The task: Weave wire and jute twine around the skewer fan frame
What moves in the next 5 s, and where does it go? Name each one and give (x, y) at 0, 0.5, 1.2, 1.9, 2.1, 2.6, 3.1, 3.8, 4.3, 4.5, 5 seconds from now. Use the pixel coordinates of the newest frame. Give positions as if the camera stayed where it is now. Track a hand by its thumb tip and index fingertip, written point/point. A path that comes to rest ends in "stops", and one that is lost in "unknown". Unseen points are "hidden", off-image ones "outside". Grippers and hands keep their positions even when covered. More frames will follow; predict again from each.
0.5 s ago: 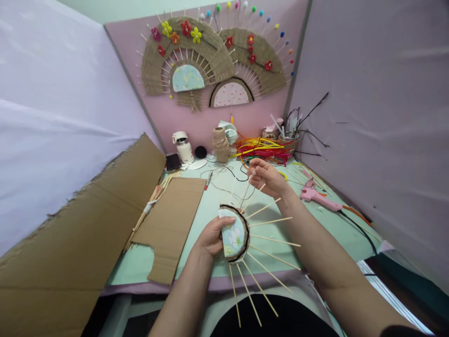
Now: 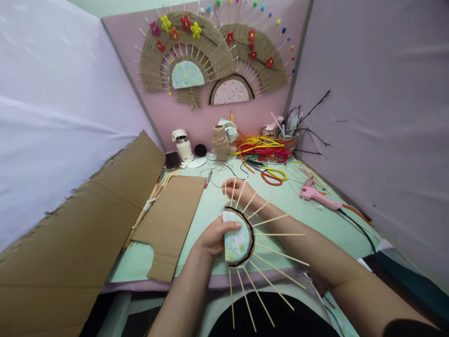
semicircular skewer fan frame: (239, 237) (240, 237) (242, 237) (241, 239) (241, 239) (244, 241) (245, 240) (247, 240) (240, 238) (231, 244) (230, 249)
jute twine strand: (224, 190) (222, 191) (229, 182) (248, 169) (246, 169) (213, 200) (216, 197) (244, 171) (244, 186) (242, 198) (239, 207)
left hand: (242, 226)/(243, 221) (235, 213)/(243, 217) (234, 211)/(240, 207) (238, 214)/(240, 210) (239, 216)/(241, 211) (240, 215)/(243, 213) (238, 212)/(244, 207) (244, 214)/(245, 212) (233, 212)/(233, 208) (222, 218)/(221, 213) (219, 224)/(215, 218)
right hand: (222, 190)/(224, 187) (221, 191)/(223, 189) (228, 183)/(229, 181) (254, 169)/(249, 165) (248, 171)/(247, 167) (212, 202)/(214, 197) (213, 199)/(216, 195) (247, 172)/(245, 168) (245, 183)/(245, 185) (246, 205)/(247, 206) (247, 217)/(245, 216)

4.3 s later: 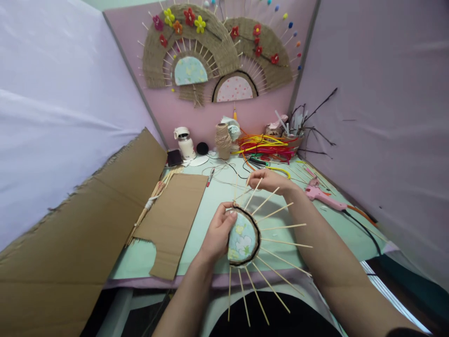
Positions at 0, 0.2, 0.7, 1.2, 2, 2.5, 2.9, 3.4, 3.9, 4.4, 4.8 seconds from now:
semicircular skewer fan frame: (243, 237) (235, 243) (233, 248) (231, 253) (229, 255) (224, 257) (218, 257) (220, 256) (215, 256) (211, 256) (211, 255)
jute twine strand: (248, 184) (245, 197) (242, 205) (240, 207) (240, 181) (233, 192) (220, 214) (224, 221) (223, 215) (233, 206) (239, 191)
left hand: (236, 211)/(236, 207) (226, 217)/(224, 211) (222, 223)/(218, 216) (222, 223)/(225, 216) (223, 222)/(224, 220) (214, 223)/(216, 221) (212, 235)/(211, 219) (216, 238)/(213, 226) (215, 234)/(214, 222) (210, 235)/(210, 223) (209, 232)/(206, 216)
right hand: (249, 182)/(248, 184) (249, 204)/(250, 205) (250, 216)/(248, 215) (250, 219)/(249, 219) (245, 175)/(247, 178) (238, 189)/(242, 192) (227, 227)/(222, 226) (228, 231)/(229, 233) (233, 227)/(234, 227) (237, 210)/(237, 210) (242, 188)/(242, 185)

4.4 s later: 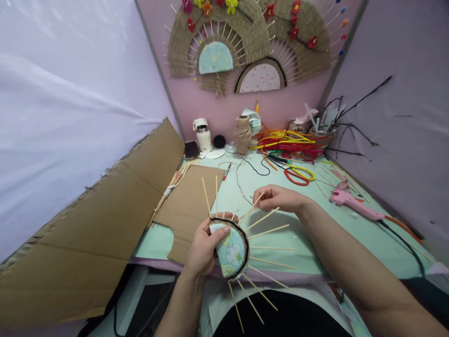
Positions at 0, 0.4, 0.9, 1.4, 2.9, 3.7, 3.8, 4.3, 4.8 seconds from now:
semicircular skewer fan frame: (231, 249) (230, 247) (227, 229) (227, 224) (226, 228) (230, 231) (230, 231) (226, 218) (237, 206)
jute twine strand: (254, 201) (262, 187) (250, 211) (253, 202) (261, 196) (268, 183) (268, 182) (254, 211) (248, 185)
left hand: (231, 228)/(229, 217) (229, 225)/(225, 209) (219, 211)/(213, 198) (215, 207)/(209, 194) (212, 210)/(206, 198) (221, 212)/(216, 203) (221, 211)/(215, 203) (210, 204)/(204, 195) (224, 195)/(221, 192)
right hand: (258, 207)/(257, 207) (267, 184)/(266, 181) (255, 220)/(256, 221) (256, 210)/(258, 210) (259, 200)/(266, 202) (268, 180)/(271, 184) (270, 181)/(273, 184) (260, 222)/(268, 222) (258, 199)/(248, 187)

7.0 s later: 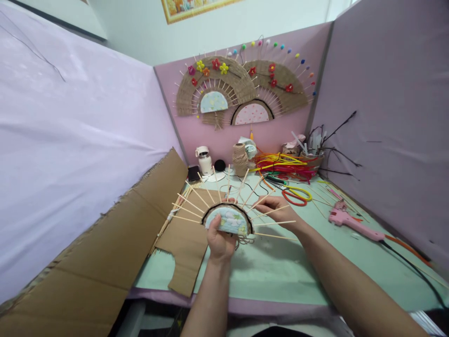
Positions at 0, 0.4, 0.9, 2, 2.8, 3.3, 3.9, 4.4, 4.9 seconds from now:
jute twine strand: (254, 206) (254, 206) (273, 192) (278, 189) (256, 220) (272, 187) (241, 199) (246, 200) (245, 204)
left hand: (220, 212)/(225, 202) (219, 212)/(222, 203) (230, 213)/(234, 205) (226, 211)/(232, 203) (222, 210)/(227, 202) (224, 210)/(226, 208) (232, 214)/(231, 206) (233, 214)/(231, 209) (237, 214)/(233, 207)
right hand: (255, 206)/(254, 210) (255, 207)/(253, 210) (275, 188)/(277, 193) (280, 187)/(277, 191) (258, 229)/(264, 233) (273, 188)/(273, 186) (242, 201)/(241, 202) (247, 201)/(248, 205) (246, 208)/(247, 212)

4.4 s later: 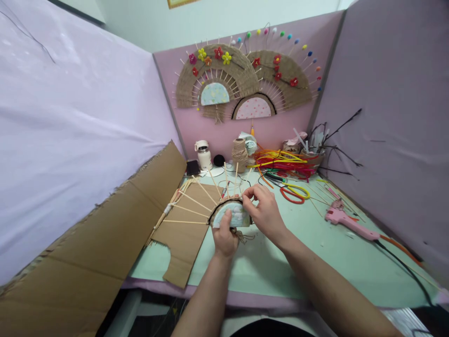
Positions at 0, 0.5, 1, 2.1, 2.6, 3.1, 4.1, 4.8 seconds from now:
semicircular skewer fan frame: (231, 213) (233, 215) (240, 236) (248, 242) (248, 241) (247, 241) (231, 206) (214, 203)
jute twine strand: (243, 196) (243, 200) (260, 208) (260, 208) (260, 208) (260, 208) (260, 208) (246, 202)
left hand: (229, 209)/(228, 204) (234, 210)/(230, 203) (233, 251)/(233, 248) (238, 221)/(240, 224) (236, 234)/(240, 232) (232, 259)/(233, 253) (228, 203)/(227, 200) (210, 199)/(208, 199)
right hand: (245, 196)/(245, 201) (243, 204)/(243, 208) (245, 218)/(244, 222) (321, 213)/(319, 214) unknown

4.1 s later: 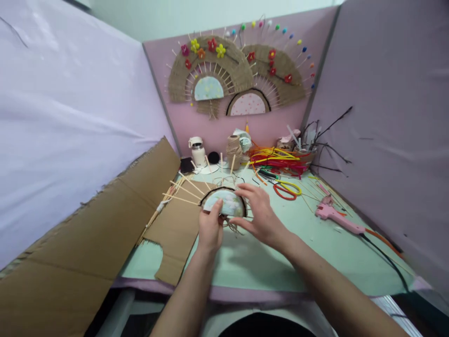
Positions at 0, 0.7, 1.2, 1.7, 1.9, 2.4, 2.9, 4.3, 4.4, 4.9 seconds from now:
semicircular skewer fan frame: (224, 203) (207, 201) (207, 209) (209, 205) (212, 206) (220, 210) (221, 210) (224, 212) (224, 212) (218, 212)
jute twine strand: (239, 181) (240, 199) (265, 184) (254, 205) (254, 206) (252, 213) (254, 204) (243, 204) stops
left hand: (221, 200)/(220, 197) (203, 197)/(201, 196) (205, 200)/(204, 205) (204, 200)/(202, 201) (208, 201)/(206, 201) (216, 203)/(215, 203) (218, 205)/(212, 194) (220, 201)/(225, 196) (219, 201)/(227, 196) (214, 201)/(222, 197)
right hand: (239, 213)/(240, 194) (248, 189)/(241, 203) (266, 179)/(268, 186) (252, 205)/(260, 210) (252, 209)/(262, 213) (251, 215)/(260, 220) (252, 205)/(259, 211) (244, 209)/(235, 205) (244, 209)/(235, 205) (246, 205)/(245, 208)

